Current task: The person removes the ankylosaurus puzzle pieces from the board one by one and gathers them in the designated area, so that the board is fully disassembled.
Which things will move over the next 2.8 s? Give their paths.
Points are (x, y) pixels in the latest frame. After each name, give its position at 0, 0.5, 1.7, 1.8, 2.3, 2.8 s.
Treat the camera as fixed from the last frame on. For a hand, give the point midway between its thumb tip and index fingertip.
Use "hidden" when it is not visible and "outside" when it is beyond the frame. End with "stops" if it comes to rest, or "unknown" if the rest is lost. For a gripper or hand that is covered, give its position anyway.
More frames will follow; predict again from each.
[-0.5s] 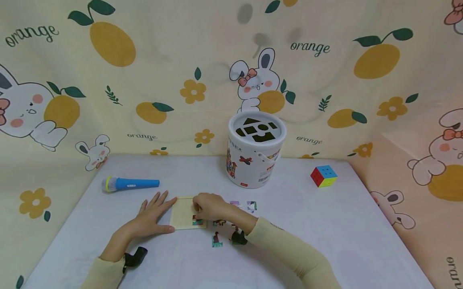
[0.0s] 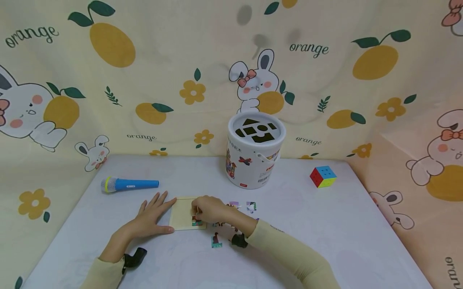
green and brown puzzle piece: (197, 222) (197, 222) (217, 220) (222, 220) (249, 231) hidden
right hand: (200, 217) (200, 218) (220, 219) (226, 221) (251, 229) unknown

